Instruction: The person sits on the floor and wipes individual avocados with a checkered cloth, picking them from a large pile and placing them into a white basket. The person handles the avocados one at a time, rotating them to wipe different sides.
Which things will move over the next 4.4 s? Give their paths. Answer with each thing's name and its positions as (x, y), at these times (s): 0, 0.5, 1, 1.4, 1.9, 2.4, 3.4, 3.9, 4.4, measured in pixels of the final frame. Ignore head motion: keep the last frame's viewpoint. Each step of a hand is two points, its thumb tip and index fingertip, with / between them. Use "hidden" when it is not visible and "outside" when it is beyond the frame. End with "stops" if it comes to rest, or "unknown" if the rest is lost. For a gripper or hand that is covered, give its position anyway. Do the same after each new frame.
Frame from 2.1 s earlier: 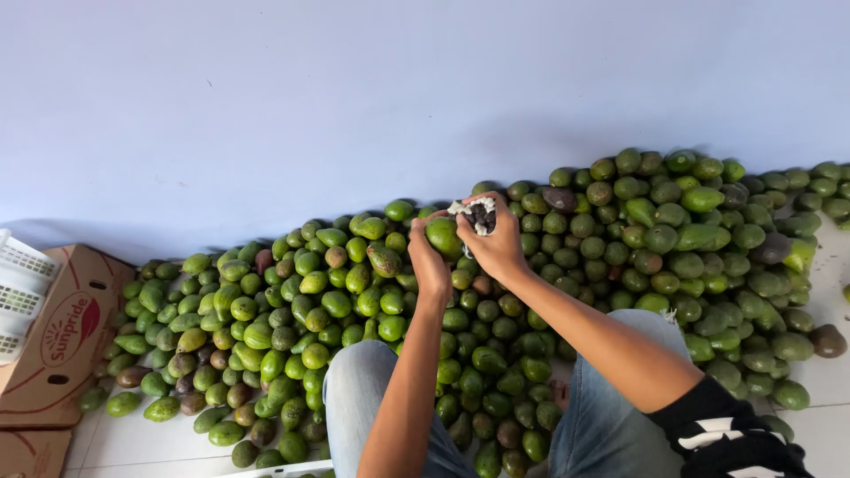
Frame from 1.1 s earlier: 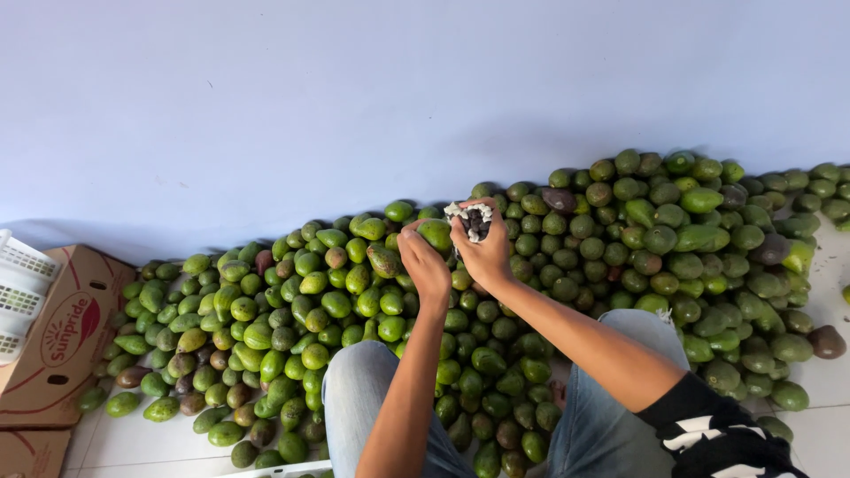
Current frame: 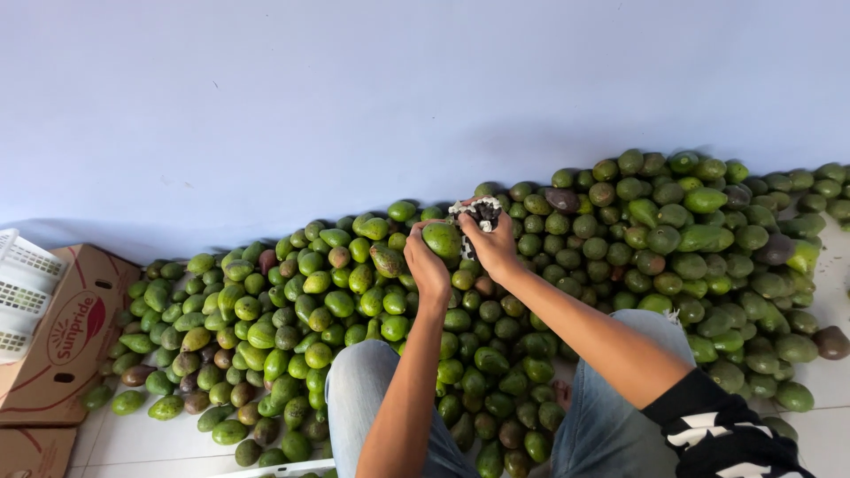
black-and-white checkered cloth: (479, 215) (473, 220) (469, 232) (472, 248) (465, 205) (456, 236) (553, 227) (548, 243) (550, 237)
left hand: (413, 231)/(442, 221) (408, 233)/(435, 225) (406, 236)/(432, 226) (403, 238)/(423, 220) (416, 230)/(441, 229) (416, 240)/(445, 229) (396, 223)/(412, 235) (399, 213)/(416, 226) (400, 216)/(414, 229)
right hand: (462, 213)/(465, 207) (456, 221)/(461, 208) (452, 234)/(455, 223) (449, 225)/(474, 224) (446, 212)/(449, 200) (447, 241)/(444, 230) (557, 203)/(578, 216) (567, 238)/(562, 250) (574, 242)/(569, 259)

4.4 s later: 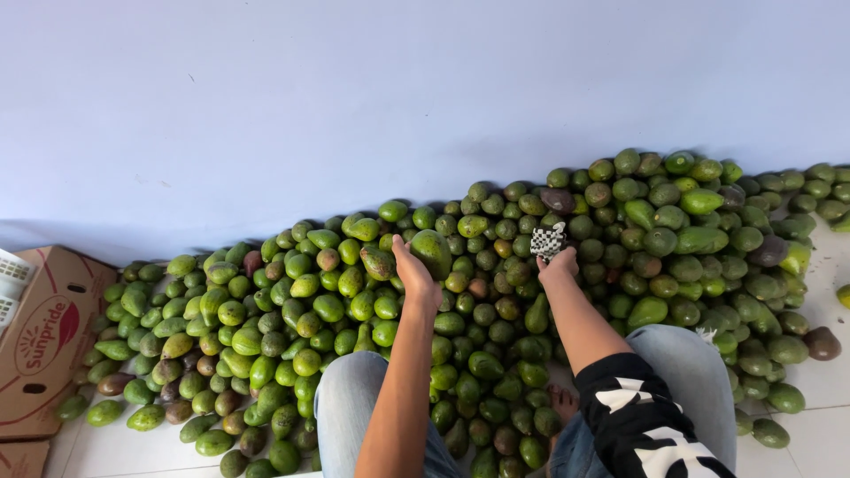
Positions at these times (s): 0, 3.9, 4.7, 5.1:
left hand: (395, 227)/(409, 239) (277, 473)/(273, 468) (425, 279)/(425, 282) (424, 265)/(429, 269)
right hand: (572, 247)/(567, 264) (262, 445)/(259, 434) (429, 297)/(430, 288) (412, 287)/(411, 273)

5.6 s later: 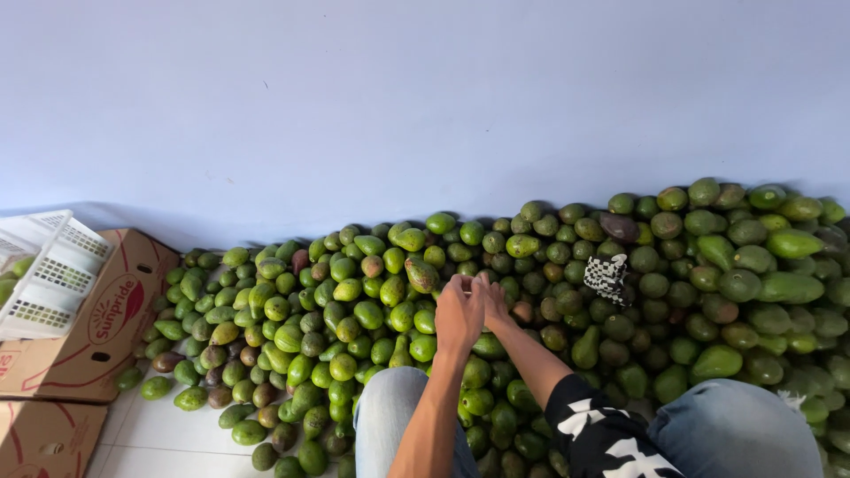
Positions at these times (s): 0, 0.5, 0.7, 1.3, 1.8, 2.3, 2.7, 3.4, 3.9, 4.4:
black-and-white checkered cloth: (606, 276) (606, 276) (606, 276) (596, 278) (589, 280) (555, 254) (513, 273) (522, 274) (544, 250) (552, 248)
green avocado: hidden (467, 268) (470, 299) (467, 302) (465, 303) (474, 309) (500, 333) (509, 333) (525, 320) (506, 258)
left hand: (477, 282)/(480, 287) (441, 273)/(429, 279) (443, 273)/(461, 282) (449, 277)/(463, 287) (447, 279)/(456, 284) (460, 284)/(476, 279) (496, 312)/(507, 289) (504, 307)/(509, 280) (519, 298)/(532, 265) (473, 233)/(510, 224)
right hand: (472, 304)/(476, 288) (472, 261)/(457, 248) (466, 301)/(463, 282) (575, 284)/(589, 256) (604, 289)/(593, 270) (552, 246)/(553, 238) (507, 279)/(514, 239) (524, 276)/(518, 240) (533, 252)/(539, 227) (533, 242)/(540, 210)

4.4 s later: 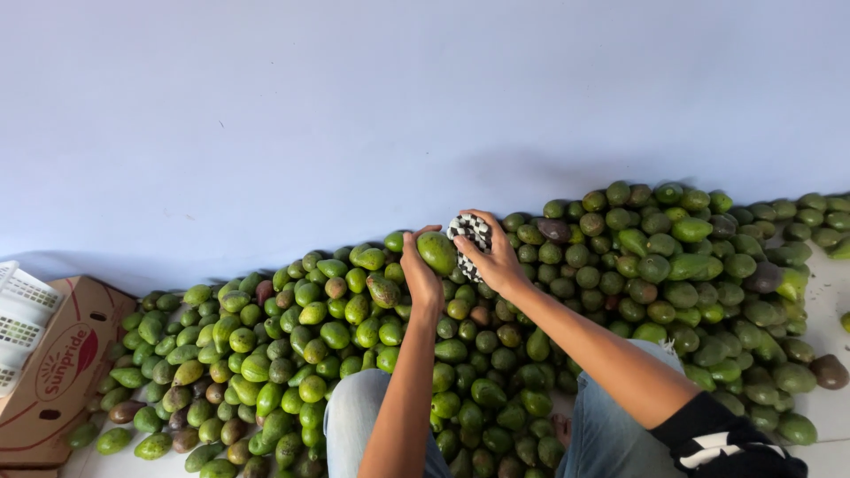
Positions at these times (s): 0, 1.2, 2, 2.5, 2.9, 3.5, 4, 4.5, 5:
black-and-white checkered cloth: (469, 238) (420, 251) (444, 231) (444, 226) (444, 230) (440, 244) (433, 255) (435, 246) (454, 230)
green avocado: (437, 252) hidden (419, 252) (425, 258) (421, 260) (410, 257) (406, 254) (411, 257) (418, 257)
left hand: (407, 234)/(438, 224) (386, 240)/(408, 236) (390, 242)/(410, 232) (395, 241)/(422, 237) (395, 238)/(407, 237) (381, 244)/(388, 245) (379, 254)/(387, 252) (386, 257)/(408, 252) (391, 249)/(404, 239)
right hand: (456, 235)/(461, 211) (411, 258)/(412, 236) (433, 236)/(438, 215) (432, 230)/(439, 216) (434, 230)/(435, 220) (428, 247)/(435, 232) (422, 260)/(427, 240) (426, 248)/(431, 228) (442, 229)/(449, 221)

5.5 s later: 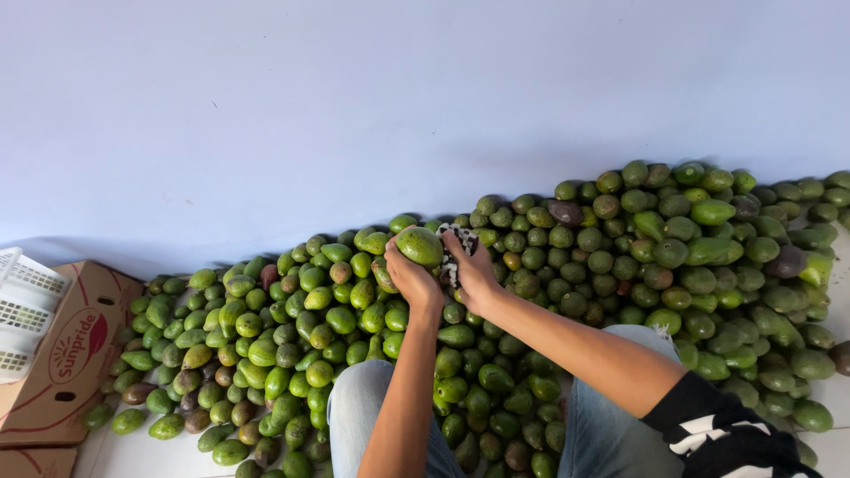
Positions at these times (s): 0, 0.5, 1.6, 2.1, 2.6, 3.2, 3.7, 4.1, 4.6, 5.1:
black-and-white checkered cloth: (458, 247) (442, 262) (463, 227) (445, 253) (454, 237) (464, 234) (469, 228) (473, 222) (466, 233) (468, 225)
green avocado: (420, 247) (412, 238) (439, 253) (447, 257) (454, 262) (431, 239) (441, 247) (441, 246) (434, 248) (433, 245)
left hand: (387, 240)/(402, 228) (383, 247)/(399, 234) (412, 244)/(433, 240) (410, 242)/(431, 244) (428, 252)/(444, 256) (404, 238)/(420, 229) (417, 237)/(436, 223) (418, 233)/(427, 222) (399, 242)/(427, 228) (398, 239)/(425, 226)
right hand: (440, 227)/(449, 232) (426, 266)/(434, 244) (450, 226)/(454, 213) (439, 264)/(427, 241) (448, 246)/(441, 225) (452, 242)/(454, 221) (455, 223)/(462, 214) (456, 220)/(464, 207) (450, 234)/(461, 217) (453, 224)/(464, 211)

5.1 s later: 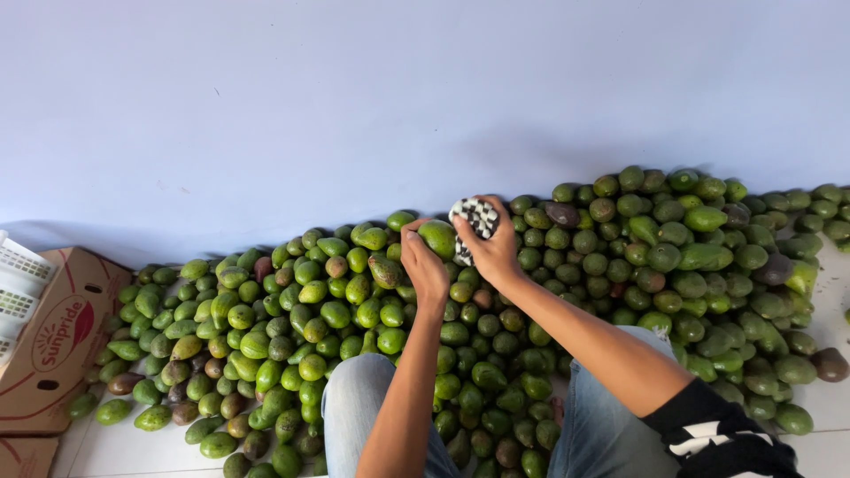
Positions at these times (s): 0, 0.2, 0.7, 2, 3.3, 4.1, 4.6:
black-and-white checkered cloth: (473, 222) (471, 229) (472, 215) (453, 237) (459, 245) (478, 230) (468, 242)
green avocado: (437, 240) (434, 238) (439, 241) (422, 238) (420, 235) (436, 240) (429, 238)
left hand: (402, 234)/(429, 221) (399, 233)/(427, 220) (403, 237)/(432, 223) (387, 237)/(418, 227) (388, 235)/(411, 221) (403, 241)/(428, 223) (398, 239)/(417, 221)
right hand: (458, 220)/(468, 207) (456, 229)/(468, 214) (460, 212)/(463, 202) (441, 238)/(446, 216) (443, 248)/(453, 227) (460, 222)/(465, 218) (458, 239)/(462, 237)

